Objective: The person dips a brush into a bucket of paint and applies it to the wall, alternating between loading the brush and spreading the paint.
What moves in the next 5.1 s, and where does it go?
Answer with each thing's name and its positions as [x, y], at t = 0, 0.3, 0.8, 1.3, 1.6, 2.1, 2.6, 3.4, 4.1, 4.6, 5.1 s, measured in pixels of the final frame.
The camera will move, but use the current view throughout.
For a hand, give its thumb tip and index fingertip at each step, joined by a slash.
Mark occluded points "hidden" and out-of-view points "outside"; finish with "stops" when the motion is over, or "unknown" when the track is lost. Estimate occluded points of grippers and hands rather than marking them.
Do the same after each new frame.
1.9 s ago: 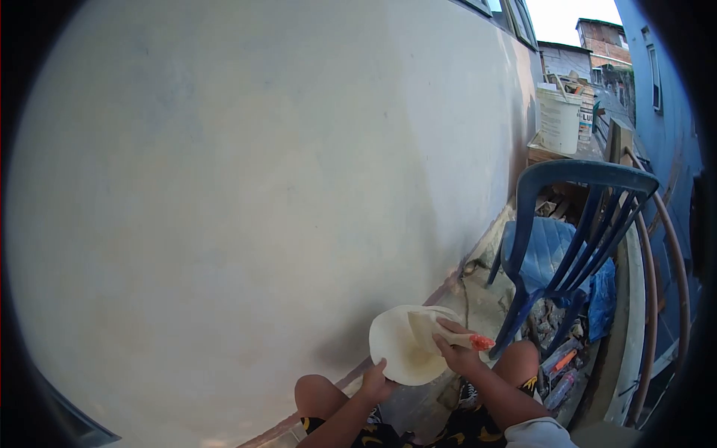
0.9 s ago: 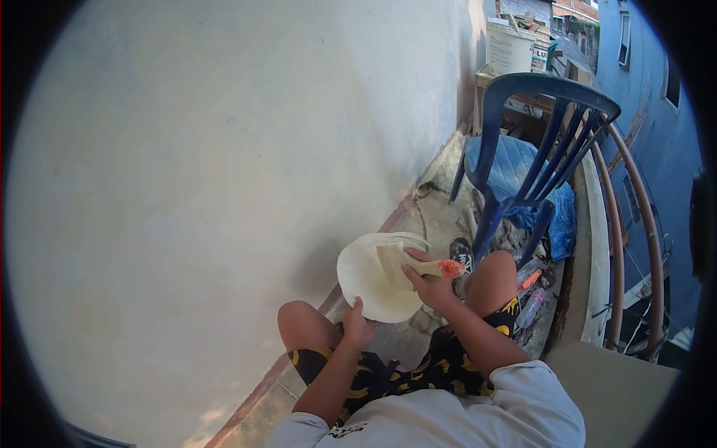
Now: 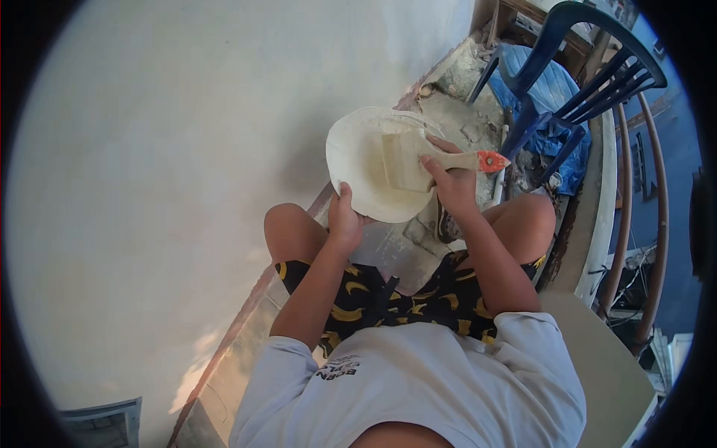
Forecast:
white paint bucket: [381, 164] [384, 142] [384, 161] [398, 161] [407, 183] [408, 174] [407, 174] [405, 166] [403, 160] [400, 157] [401, 153]
wide paintbrush with orange-tipped handle: [435, 161] [440, 146] [452, 88] [425, 33] [414, 48] [417, 22] [423, 32] [415, 21] [412, 26] [416, 39] [429, 4]
left hand: [345, 180]/[354, 176] [344, 158]/[355, 155] [348, 171]/[354, 174] [364, 171]/[365, 178] [373, 190]/[372, 196] [371, 180]/[379, 189] [371, 181]/[378, 190] [372, 173]/[379, 180] [369, 168]/[377, 173] stops
right hand: [425, 159]/[428, 140] [431, 146]/[434, 131] [457, 82]/[454, 78] [420, 28]/[427, 26] [411, 41]/[416, 40] [413, 15]/[420, 13] [417, 26]/[424, 24] [414, 16]/[420, 14] [405, 19]/[414, 17] [411, 28]/[419, 27] outside

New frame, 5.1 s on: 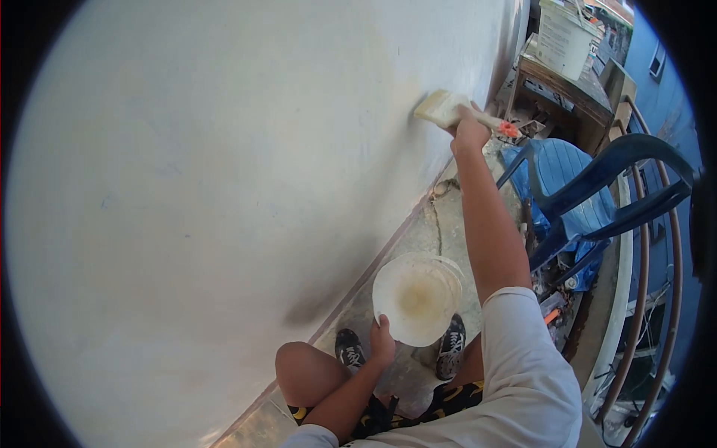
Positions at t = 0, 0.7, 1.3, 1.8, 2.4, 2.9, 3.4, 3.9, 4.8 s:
white paint bucket: [417, 299] [413, 295] [412, 300] [425, 291] [440, 330] [427, 356] [419, 358] [417, 359] [445, 252]
wide paintbrush with orange-tipped handle: [462, 114] [447, 131] [446, 129] [521, 140] [508, 318] [462, 316] [430, 320] [463, 372] [538, 207]
left hand: [381, 313]/[389, 312] [379, 312]/[385, 308] [378, 314]/[385, 313] [383, 312]/[390, 302] [394, 347]/[387, 310] [385, 370]/[373, 330] [378, 371]/[367, 342] [377, 378]/[374, 357] [405, 278]/[394, 267]
right hand: [459, 104]/[467, 100] [440, 118]/[452, 113] [441, 120]/[450, 114] [528, 125]/[519, 115] [490, 325]/[502, 299] [442, 325]/[451, 297] [421, 333]/[436, 319] [445, 378]/[455, 355] [519, 213]/[520, 183]

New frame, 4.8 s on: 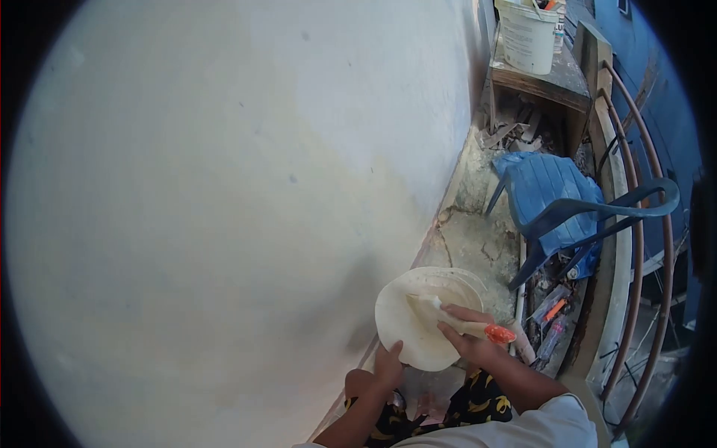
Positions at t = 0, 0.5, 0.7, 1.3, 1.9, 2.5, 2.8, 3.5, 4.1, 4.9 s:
white paint bucket: [426, 318] [424, 291] [396, 276] [387, 275] [368, 286] [359, 357] [343, 359] [329, 365] [326, 382] [324, 377]
wide paintbrush with orange-tipped handle: [455, 320] [574, 290] [581, 287] [550, 332] [496, 128] [402, 132] [414, 165] [402, 103] [428, 158] [354, 81]
left hand: [401, 341]/[396, 332] [375, 346]/[368, 320] [333, 349]/[336, 316] [310, 333]/[318, 298] [331, 345]/[328, 325] [331, 412]/[322, 391] [318, 410]/[313, 388] [305, 420]/[300, 397] [301, 433]/[297, 410] [294, 432]/[292, 407]
right hand: [442, 326]/[444, 309] [539, 316]/[543, 256] [540, 312]/[543, 200] [487, 370]/[506, 254] [512, 100]/[486, 103] [392, 124]/[406, 120] [406, 157]/[420, 151] [400, 93]/[414, 91] [418, 154]/[428, 147] [349, 72]/[370, 68]

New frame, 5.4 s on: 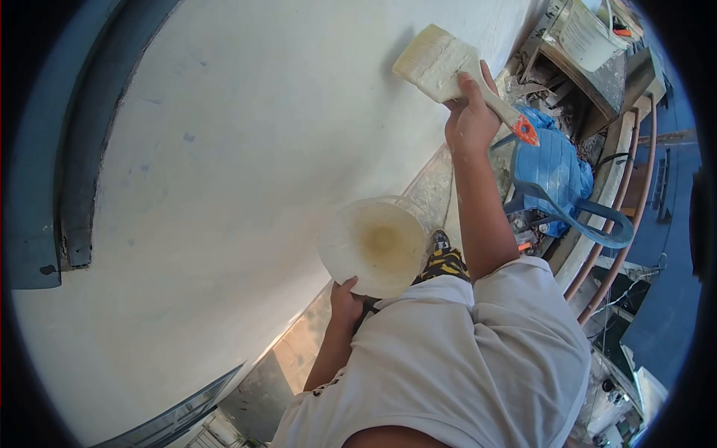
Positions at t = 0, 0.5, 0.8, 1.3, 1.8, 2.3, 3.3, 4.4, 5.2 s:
white paint bucket: [374, 246] [379, 243] [375, 241] [374, 244] [375, 238] [379, 237] [387, 240] [371, 247] [382, 235]
wide paintbrush with orange-tipped handle: [463, 81] [450, 102] [437, 105] [440, 107] [452, 97] [457, 90] [470, 95] [444, 129] [473, 89]
left hand: [356, 277]/[350, 263] [361, 273]/[357, 260] [357, 276]/[349, 261] [357, 274]/[352, 261] [358, 270]/[352, 255] [364, 269]/[358, 255] [375, 275]/[369, 261] [366, 282]/[356, 269] [372, 268]/[363, 254]
right hand: [466, 76]/[479, 62] [450, 99]/[461, 87] [431, 97]/[442, 89] [434, 102]/[444, 89] [454, 95]/[466, 79] [461, 87]/[470, 74] [470, 92]/[478, 83] [448, 130]/[445, 124] [486, 91]/[480, 85]

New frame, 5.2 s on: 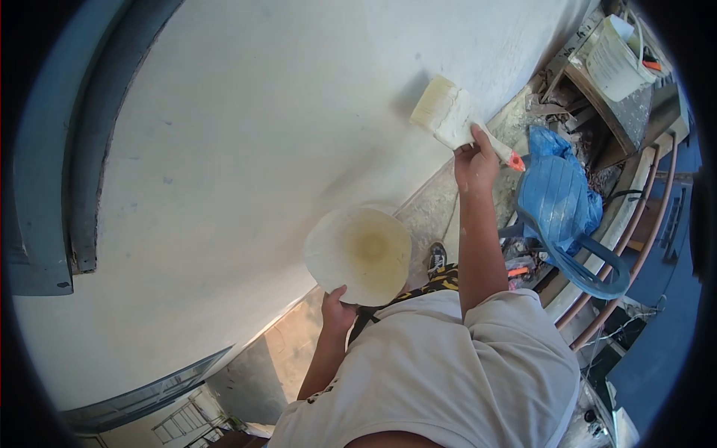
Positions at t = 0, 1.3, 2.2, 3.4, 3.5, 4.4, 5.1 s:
white paint bucket: [358, 255] [385, 203] [393, 208] [396, 211] [399, 211] [379, 243] [370, 248]
wide paintbrush with orange-tipped handle: [464, 123] [445, 206] [400, 180] [472, 214] [447, 221] [452, 99] [441, 80]
left hand: [343, 285]/[339, 270] [352, 250]/[332, 210] [372, 252]/[347, 217] [372, 250]/[368, 231] [376, 251]/[370, 230] [358, 280]/[354, 260] [352, 285]/[347, 265]
right hand: [476, 128]/[474, 119] [418, 220]/[421, 184] [389, 205]/[414, 201] [458, 214]/[460, 197] [433, 226]/[437, 208] [449, 86]/[473, 74] [425, 66]/[451, 57]

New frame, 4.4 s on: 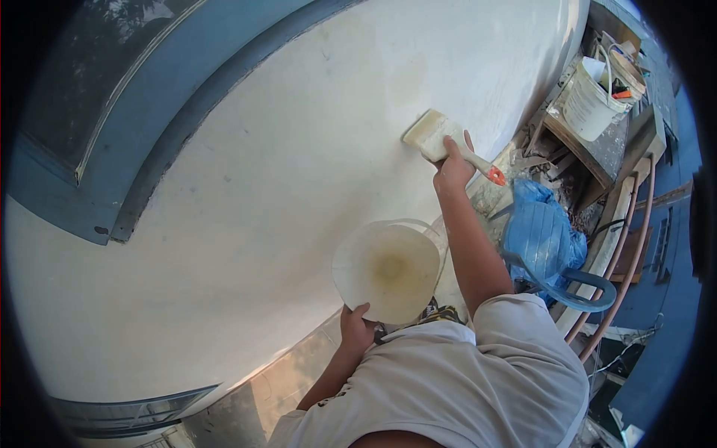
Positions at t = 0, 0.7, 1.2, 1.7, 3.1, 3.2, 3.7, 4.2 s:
white paint bucket: [388, 271] [378, 276] [371, 281] [364, 284] [362, 282] [360, 281] [378, 270] [385, 263]
wide paintbrush with orange-tipped handle: [450, 146] [442, 130] [446, 143] [437, 152] [449, 180] [445, 172] [440, 82] [459, 48]
left hand: [368, 304]/[363, 288] [362, 309]/[356, 294] [356, 314]/[349, 298] [349, 317]/[343, 302] [349, 315]/[341, 300] [348, 315]/[340, 301] [361, 307]/[353, 289] [365, 298]/[360, 281]
right hand: [449, 134]/[467, 125] [431, 118]/[450, 112] [442, 136]/[459, 127] [429, 144]/[447, 137] [442, 174]/[457, 166] [439, 165]/[453, 158] [434, 76]/[452, 67] [453, 39]/[472, 26]

